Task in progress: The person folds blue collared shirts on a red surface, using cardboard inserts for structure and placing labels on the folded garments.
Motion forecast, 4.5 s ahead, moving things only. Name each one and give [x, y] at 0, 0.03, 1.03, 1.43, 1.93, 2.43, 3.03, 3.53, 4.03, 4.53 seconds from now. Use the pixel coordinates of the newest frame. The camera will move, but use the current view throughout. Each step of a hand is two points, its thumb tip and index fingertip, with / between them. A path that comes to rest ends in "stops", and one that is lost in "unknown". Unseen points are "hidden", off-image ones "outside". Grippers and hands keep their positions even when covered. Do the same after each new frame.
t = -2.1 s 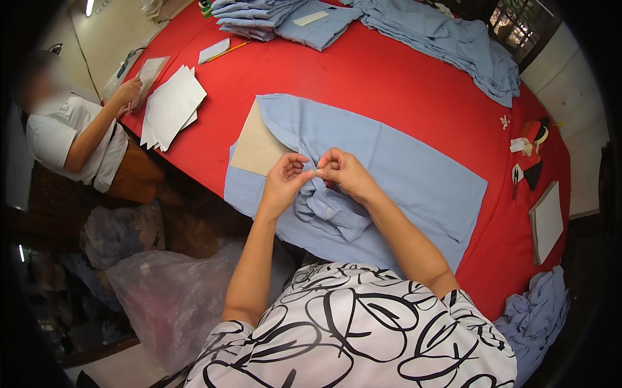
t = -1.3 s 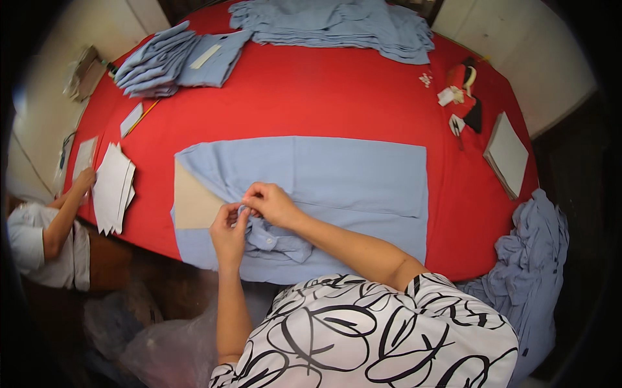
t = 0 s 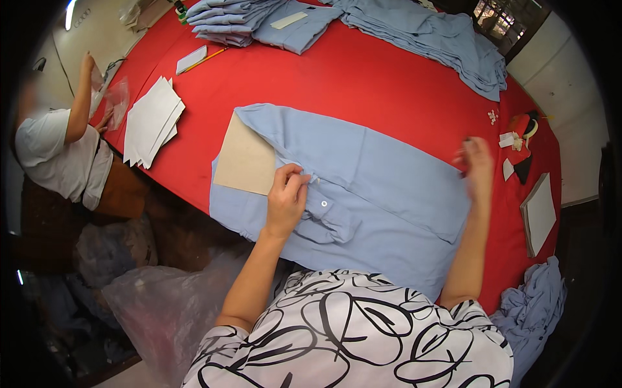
light blue shirt: [350, 189] [351, 189] [361, 171] [376, 181] [351, 188] [349, 190] [349, 192] [346, 194] [346, 194] [345, 189]
dark red thread snips: [464, 163] [441, 167] [325, 175] [326, 161] [450, 152] [488, 181] [488, 181] [501, 163] [496, 171] [496, 171]
left hand: [304, 182]/[305, 178] [304, 182]/[305, 178] [299, 183]/[299, 177] [295, 186]/[291, 179] [307, 181]/[304, 168] [307, 176]/[306, 173] [301, 204]/[296, 203] [258, 326]/[253, 332] [286, 301]/[283, 307] [273, 297]/[276, 300]
right hand: [469, 140]/[465, 138] [445, 151]/[444, 146] [321, 181]/[325, 175] [321, 168]/[317, 157] [442, 157]/[447, 145] [482, 181]/[484, 176] [483, 180]/[486, 175] [496, 167]/[503, 162] [467, 156]/[469, 147] [340, 233]/[342, 215]

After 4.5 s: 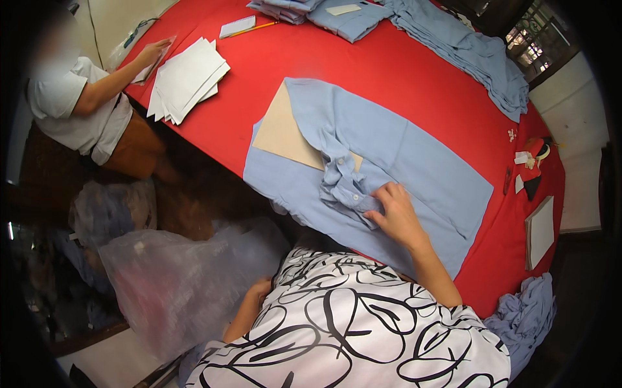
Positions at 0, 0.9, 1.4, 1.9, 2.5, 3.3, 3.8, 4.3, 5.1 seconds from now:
light blue shirt: [369, 177] [373, 184] [370, 174] [377, 161] [372, 161] [368, 165] [370, 165] [373, 174] [371, 168]
left hand: [279, 276]/[281, 280] [304, 141]/[309, 109] [304, 114]/[311, 102] [298, 133]/[307, 109] [300, 99]/[301, 94] [304, 71]/[293, 68] [295, 65]/[287, 61] [303, 100]/[299, 92] [306, 106]/[311, 95]
right hand: [372, 214]/[377, 196] [350, 226]/[349, 207] [303, 190]/[303, 190] [410, 251]/[420, 246] [483, 198]/[483, 199] [478, 200]/[478, 199] [483, 203]/[486, 196] [467, 215]/[474, 207] [398, 96]/[393, 83]

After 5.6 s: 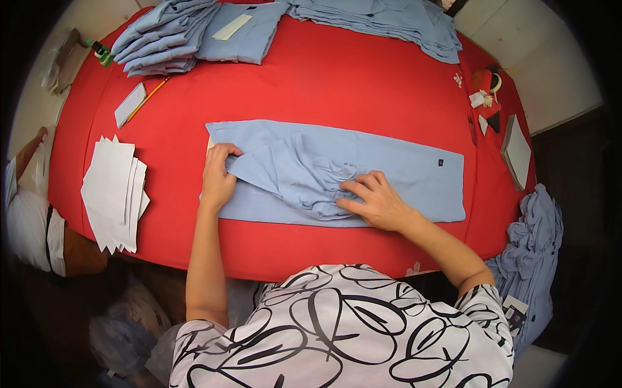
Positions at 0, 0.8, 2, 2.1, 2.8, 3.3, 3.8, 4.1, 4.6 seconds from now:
light blue shirt: [332, 175] [348, 178] [315, 175] [320, 176] [313, 175] [311, 175] [311, 174] [279, 167] [257, 172]
left hand: [229, 171]/[237, 154] [333, 204]/[340, 173] [351, 186]/[352, 167] [341, 183]/[344, 172] [367, 193]/[369, 160] [361, 195]/[358, 155] [370, 188]/[362, 150] [285, 150]/[286, 140] [208, 160]/[197, 163]
right hand: [356, 204]/[344, 201] [448, 198]/[464, 195] [358, 197]/[360, 176] [361, 195]/[364, 173] [407, 172]/[404, 162] [390, 162]/[391, 164] [407, 179]/[410, 176] [330, 183]/[314, 155] [310, 188]/[312, 161]

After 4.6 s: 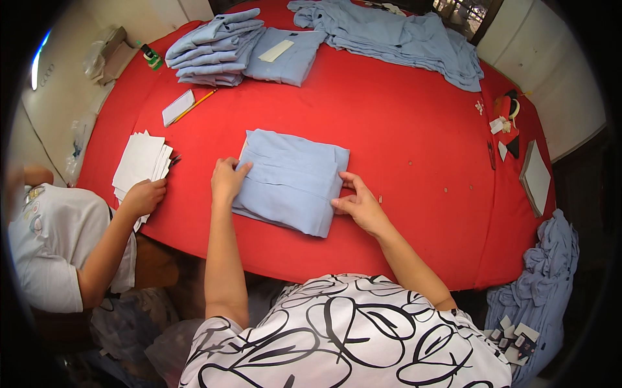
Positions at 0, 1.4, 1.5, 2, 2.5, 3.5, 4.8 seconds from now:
light blue shirt: [291, 181] [385, 174] [387, 174] [384, 177] [375, 176] [396, 203] [373, 208]
left hand: [248, 166]/[237, 168] [334, 197]/[322, 196] [336, 196]/[325, 196] [330, 195]/[320, 188] [330, 207]/[316, 200] [343, 156]/[334, 149] [347, 148]/[342, 147]
right hand: [337, 199]/[342, 176] [362, 241]/[369, 212] [368, 242]/[373, 219] [369, 243]/[370, 223] [385, 242]/[374, 228] [437, 148]/[430, 146] [388, 198]/[392, 178]

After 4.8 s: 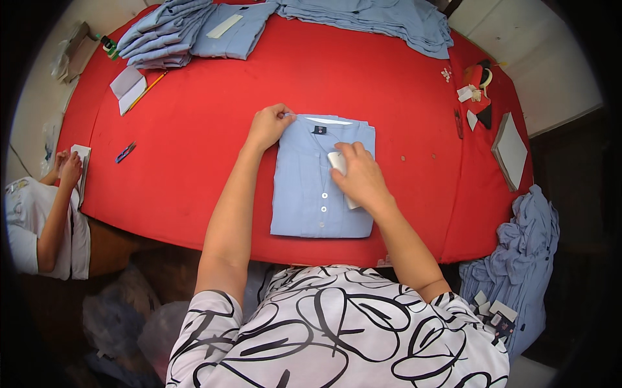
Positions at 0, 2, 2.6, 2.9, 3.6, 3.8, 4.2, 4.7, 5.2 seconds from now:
light blue shirt: [321, 178] [248, 35] [233, 31] [228, 27] stops
light blue shirt: [369, 15] [369, 15] [350, 6] [353, 90] [328, 191] [323, 193] [346, 288] [331, 162] [327, 169]
left hand: [292, 117]/[289, 117] outside [251, 13]/[246, 4] [314, 52]/[305, 35] [276, 203]/[265, 198] [323, 122]/[307, 115] [91, 182]/[107, 147] [252, 128]/[240, 109] [231, 139]/[225, 128]
right hand: [335, 167]/[339, 145] [272, 13]/outside [341, 28]/[342, 27] [332, 213]/[332, 218] [378, 207]/[386, 207] [389, 232]/[396, 232] [537, 303]/[537, 295] [412, 155]/[421, 138] [419, 181]/[435, 169]

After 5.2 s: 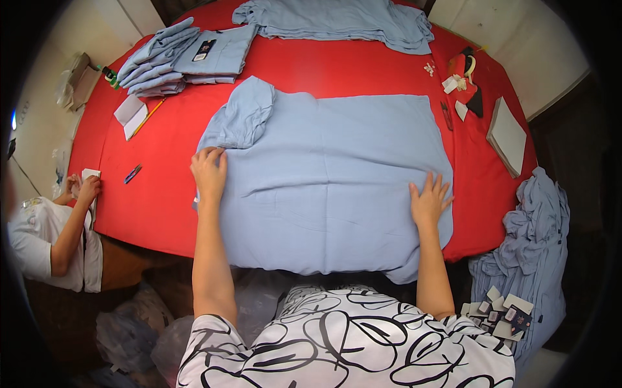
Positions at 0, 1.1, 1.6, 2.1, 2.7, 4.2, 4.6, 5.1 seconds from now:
light blue shirt: [326, 179] [312, 168] [301, 158] [303, 163] [319, 170] [305, 183] [314, 171] [323, 156]
right hand: [413, 181]/[429, 167] [341, 76]/[345, 78] [314, 137]/[316, 135] [312, 84]/[314, 84] [471, 262]/[471, 267] [444, 246]/[449, 238] [401, 118]/[412, 103] [403, 93]/[415, 78]

